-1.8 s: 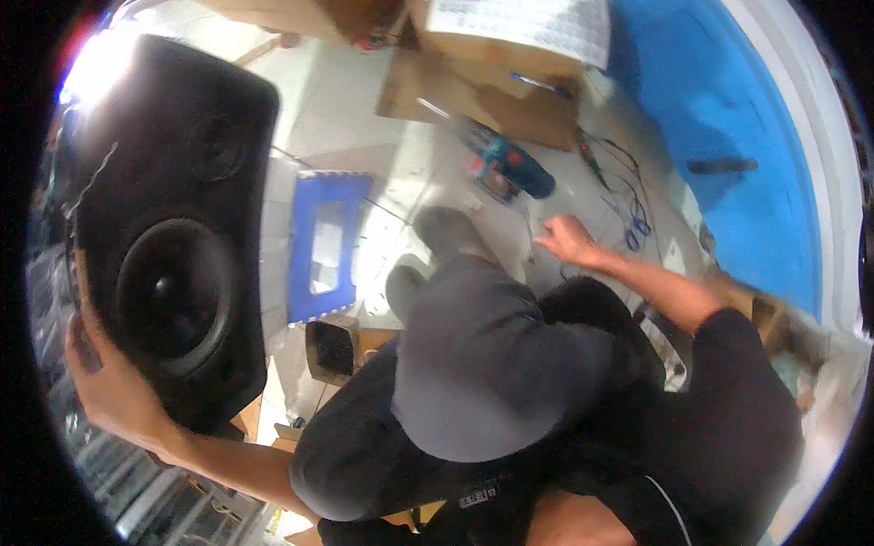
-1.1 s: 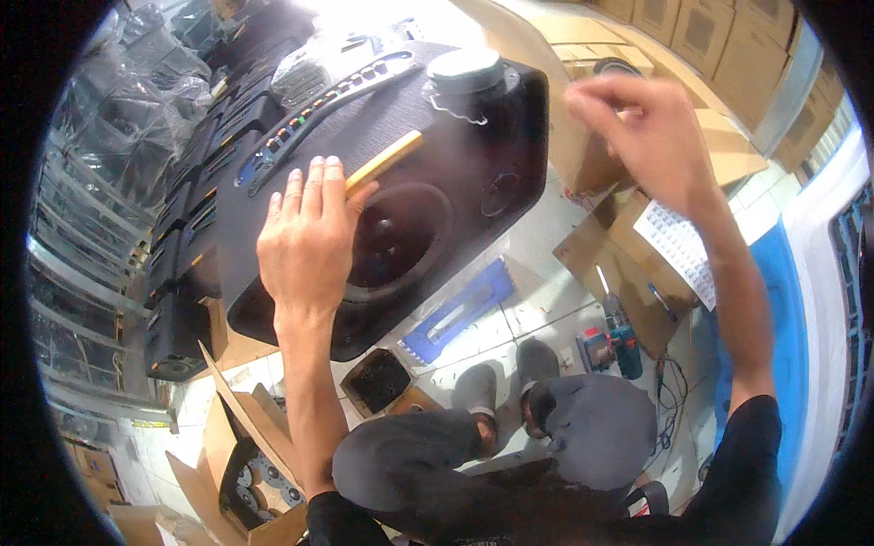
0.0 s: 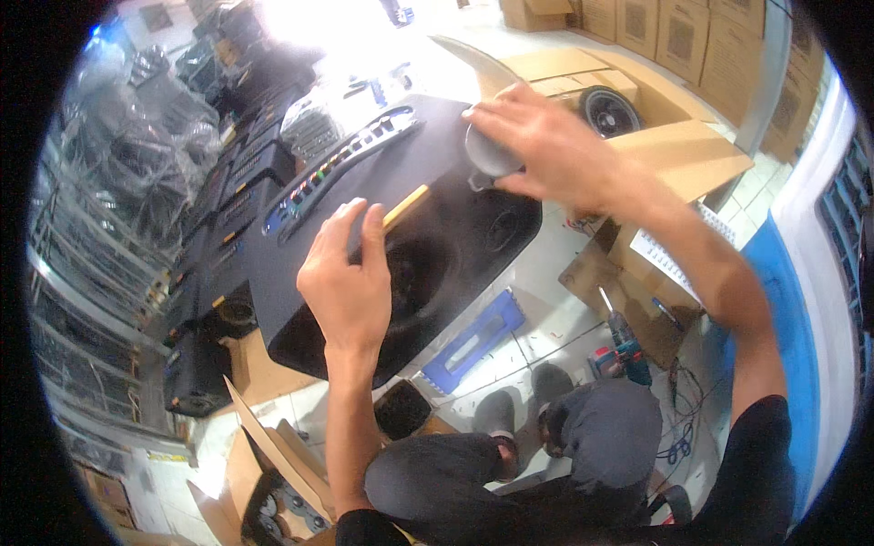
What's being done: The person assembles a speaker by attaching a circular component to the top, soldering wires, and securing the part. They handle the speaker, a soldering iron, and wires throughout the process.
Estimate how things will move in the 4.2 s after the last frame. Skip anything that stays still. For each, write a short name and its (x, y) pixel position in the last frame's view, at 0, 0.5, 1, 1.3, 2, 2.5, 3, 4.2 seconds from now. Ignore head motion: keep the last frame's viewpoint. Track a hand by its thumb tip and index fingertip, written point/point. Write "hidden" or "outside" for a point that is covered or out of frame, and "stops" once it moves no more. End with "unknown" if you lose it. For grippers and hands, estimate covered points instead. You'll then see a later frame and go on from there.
round black and silver tweeter: (492, 150) (497, 185) (505, 193) (508, 219) (493, 217) (490, 224) (497, 214) (511, 212)
twisted white and black speaker wire: (478, 186) hidden hidden hidden (496, 186) (490, 191) (497, 184) hidden
left hand: (380, 215)/(360, 202) (480, 189)/(472, 166) (503, 202)/(493, 197) (486, 213)/(483, 210) (475, 207)/(466, 208) (471, 211)/(465, 208) (483, 209)/(477, 203) (540, 234)/(473, 175)
right hand: (498, 170)/(478, 118) (504, 230)/(488, 212) (514, 240)/(500, 225) (537, 192)/(537, 159) (509, 195)/(504, 185) (507, 207)/(501, 199) (520, 209)/(518, 186) (541, 214)/(506, 196)

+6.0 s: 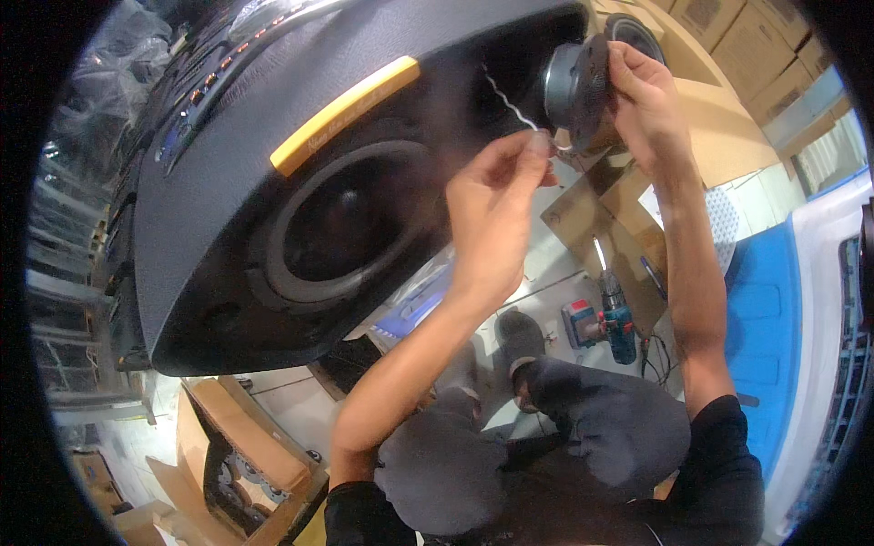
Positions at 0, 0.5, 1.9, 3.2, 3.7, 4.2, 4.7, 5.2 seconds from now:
round black and silver tweeter: (578, 90) (589, 82) (528, 93) (504, 85) (491, 75) (501, 89) stops
left hand: (545, 143)/(553, 148) (551, 124)/(562, 137) (499, 137)/(478, 123) (468, 114)/(444, 114) (460, 113)/(444, 120) (476, 121)/(451, 110) (480, 125)/(466, 128) (470, 98)/(444, 16)
right hand: (609, 49)/(582, 50) (613, 54)/(586, 50) (563, 63)/(559, 60) (477, 132)/(538, 56) (467, 129)/(517, 53) (489, 130)/(541, 48) (510, 116)/(523, 56) (476, 133)/(501, 48)

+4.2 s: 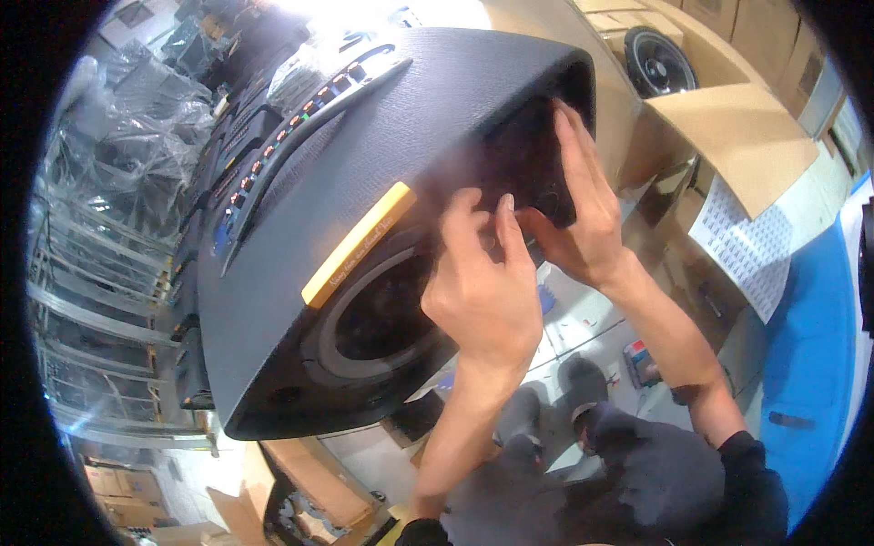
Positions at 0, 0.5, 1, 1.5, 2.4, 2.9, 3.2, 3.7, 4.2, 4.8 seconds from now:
round black and silver tweeter: (526, 167) (529, 165) (525, 161) (518, 150) (531, 132) (535, 145) (530, 146) (523, 157) (539, 155) (537, 157)
left hand: (505, 208)/(480, 201) (511, 209)/(497, 217) (494, 192)/(444, 122) (484, 191)/(435, 110) (480, 184)/(435, 107) (490, 180)/(437, 100) (483, 186)/(442, 104) (458, 183)/(442, 98) (522, 252)/(490, 233) (570, 264)/(490, 220)
right hand: (524, 204)/(558, 115) (544, 184)/(543, 123) (513, 207)/(519, 122) (507, 210)/(533, 114) (526, 155)/(572, 100) (511, 173)/(574, 99) (515, 173)/(580, 107) (489, 203)/(570, 100) (497, 195)/(570, 94) (527, 191)/(568, 75)

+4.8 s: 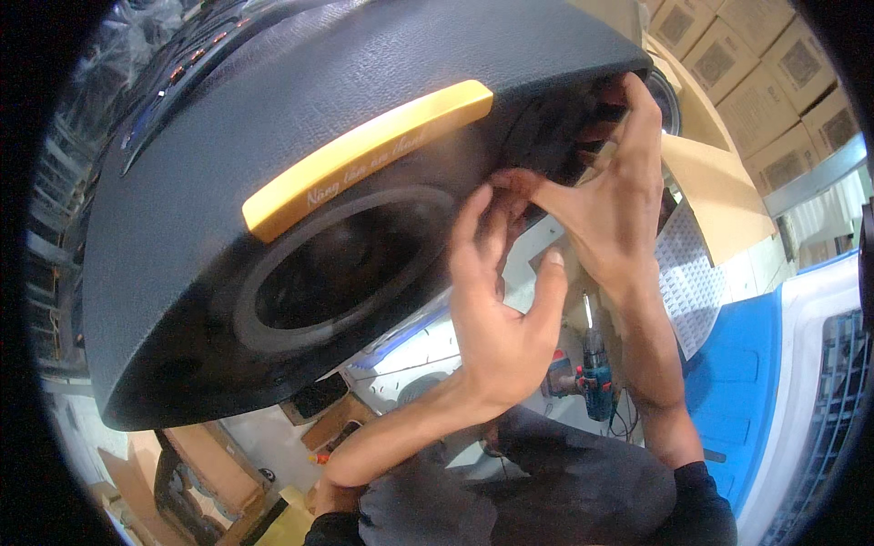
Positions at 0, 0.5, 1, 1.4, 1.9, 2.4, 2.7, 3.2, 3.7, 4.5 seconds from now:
round black and silver tweeter: (553, 136) (558, 137) (566, 143) (575, 136) (588, 149) (602, 184) (601, 194) (606, 185) (601, 191) (600, 190)
left hand: (552, 259)/(474, 187) (577, 273)/(496, 179) (572, 280)/(494, 186) (582, 285)/(520, 187) (548, 260)/(529, 215) (576, 185)/(592, 137) (582, 192)/(595, 162) (589, 189)/(601, 175) (581, 189)/(595, 174) (581, 183)/(594, 168)
right hand: (521, 168)/(618, 74) (524, 173)/(613, 86) (510, 171)/(607, 101) (519, 173)/(610, 102) (546, 189)/(631, 102) (568, 231)/(640, 140) (571, 242)/(635, 152) (570, 238)/(636, 151) (564, 240)/(628, 157) (579, 243)/(625, 150)

